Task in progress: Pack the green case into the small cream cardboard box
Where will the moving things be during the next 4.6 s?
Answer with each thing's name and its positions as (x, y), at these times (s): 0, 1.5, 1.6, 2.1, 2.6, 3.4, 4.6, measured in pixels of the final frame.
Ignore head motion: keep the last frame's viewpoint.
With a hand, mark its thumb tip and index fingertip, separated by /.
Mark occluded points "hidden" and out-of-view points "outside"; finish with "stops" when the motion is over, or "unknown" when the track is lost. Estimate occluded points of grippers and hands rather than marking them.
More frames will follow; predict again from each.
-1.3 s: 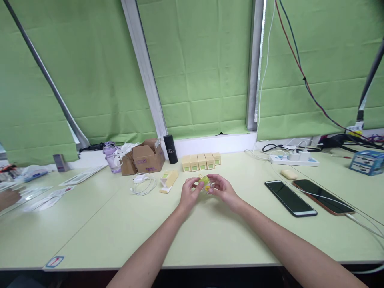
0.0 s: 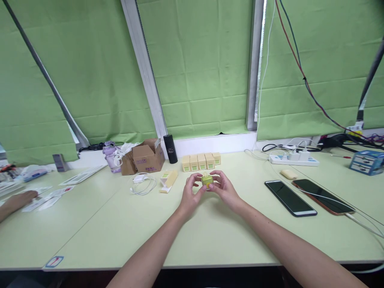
green case: (207, 182) (211, 177) (211, 178) (207, 180) (205, 182) (208, 191) (208, 193)
small cream cardboard box: (169, 181) (169, 181) (169, 181) (169, 181) (169, 181) (169, 181) (172, 172)
left hand: (206, 185)/(203, 177) (205, 183)/(202, 174) (205, 183)/(202, 174) (210, 186)/(205, 175) (205, 189)/(205, 177) (209, 194)/(208, 183) (174, 178)/(174, 165)
right hand: (209, 184)/(211, 175) (217, 177)/(216, 170) (216, 178)/(216, 170) (208, 187)/(214, 170) (219, 177)/(222, 167) (219, 178)/(221, 169) (217, 177)/(216, 171)

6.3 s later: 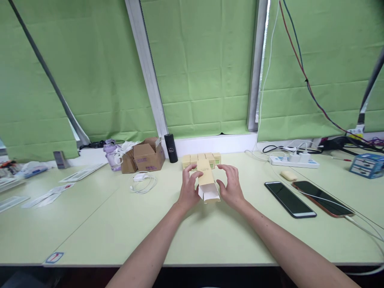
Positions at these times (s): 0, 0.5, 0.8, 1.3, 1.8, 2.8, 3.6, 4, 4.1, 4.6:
small cream cardboard box: (207, 181) (196, 169) (198, 166) (203, 172) (206, 174) (207, 176) (207, 177) (208, 177) stops
left hand: (205, 185)/(203, 174) (202, 178)/(195, 167) (200, 176)/(197, 167) (201, 175)/(192, 165) (204, 177)/(195, 166) (207, 181)/(204, 171) (206, 181)/(203, 173) (208, 182)/(204, 173) (208, 182)/(205, 174) (211, 188)/(208, 170)
right hand: (220, 181)/(217, 167) (219, 181)/(217, 169) (219, 181)/(216, 170) (217, 183)/(214, 170) (215, 184)/(210, 173) (214, 182)/(211, 170) (212, 183)/(211, 171) (213, 181)/(211, 171) (213, 180)/(212, 171) (216, 177)/(215, 170)

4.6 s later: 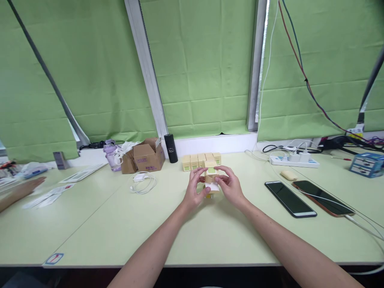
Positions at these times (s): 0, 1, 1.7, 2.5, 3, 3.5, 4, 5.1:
left hand: (212, 188)/(208, 170) (207, 182)/(202, 172) (206, 181)/(201, 173) (209, 184)/(202, 173) (209, 183)/(202, 173) unknown
right hand: (216, 177)/(215, 169) (214, 181)/(211, 172) (211, 185)/(210, 173) (211, 183)/(210, 172) stops

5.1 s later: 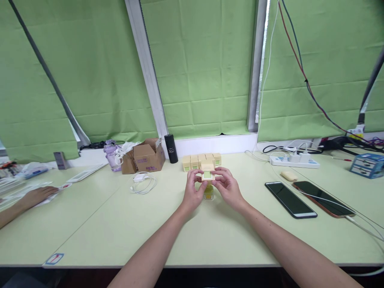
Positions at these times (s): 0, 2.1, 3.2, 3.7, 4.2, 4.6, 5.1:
green case: (208, 192) (217, 185) (217, 185) (218, 183) (215, 169) (212, 174) (212, 178)
small cream cardboard box: (208, 174) hidden (205, 188) (206, 191) (209, 194) stops
right hand: (213, 181)/(211, 173) (221, 189)/(216, 183) (220, 189)/(217, 183) (221, 187)/(218, 179) (217, 174)/(216, 164) (215, 180)/(211, 170) (215, 184)/(211, 176)

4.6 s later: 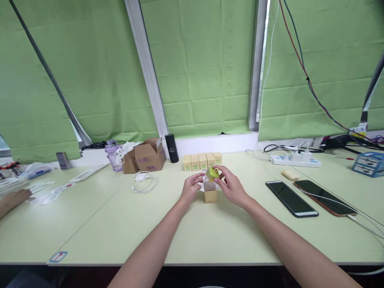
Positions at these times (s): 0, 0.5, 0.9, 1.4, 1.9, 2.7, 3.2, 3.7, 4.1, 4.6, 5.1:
green case: (212, 174) (212, 178) (210, 183) (210, 186) (210, 189) (210, 189) (210, 189) (210, 189) (210, 189) (210, 189) hidden
left hand: (200, 189)/(205, 175) (200, 189)/(205, 175) (200, 189)/(205, 175) (201, 189)/(205, 175) (200, 189)/(205, 175) (200, 185)/(205, 175) (202, 185)/(205, 175) (207, 185)/(205, 176) stops
right hand: (215, 179)/(212, 169) (216, 183)/(211, 175) (215, 188)/(211, 181) (213, 190)/(211, 185) (215, 183)/(213, 188) (222, 183)/(217, 178) (223, 184)/(220, 175) (221, 185)/(219, 175) (221, 186)/(219, 175) (216, 184)/(217, 176) (212, 183)/(215, 178)

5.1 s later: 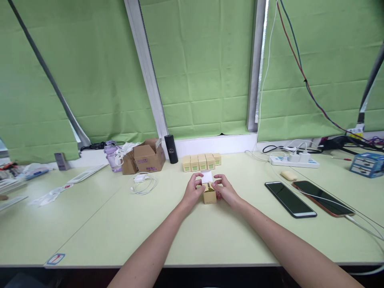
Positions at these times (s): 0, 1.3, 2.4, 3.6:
right hand: (211, 184)/(215, 179) (211, 185)/(213, 179) (215, 188)/(212, 186) (215, 191)/(214, 192)

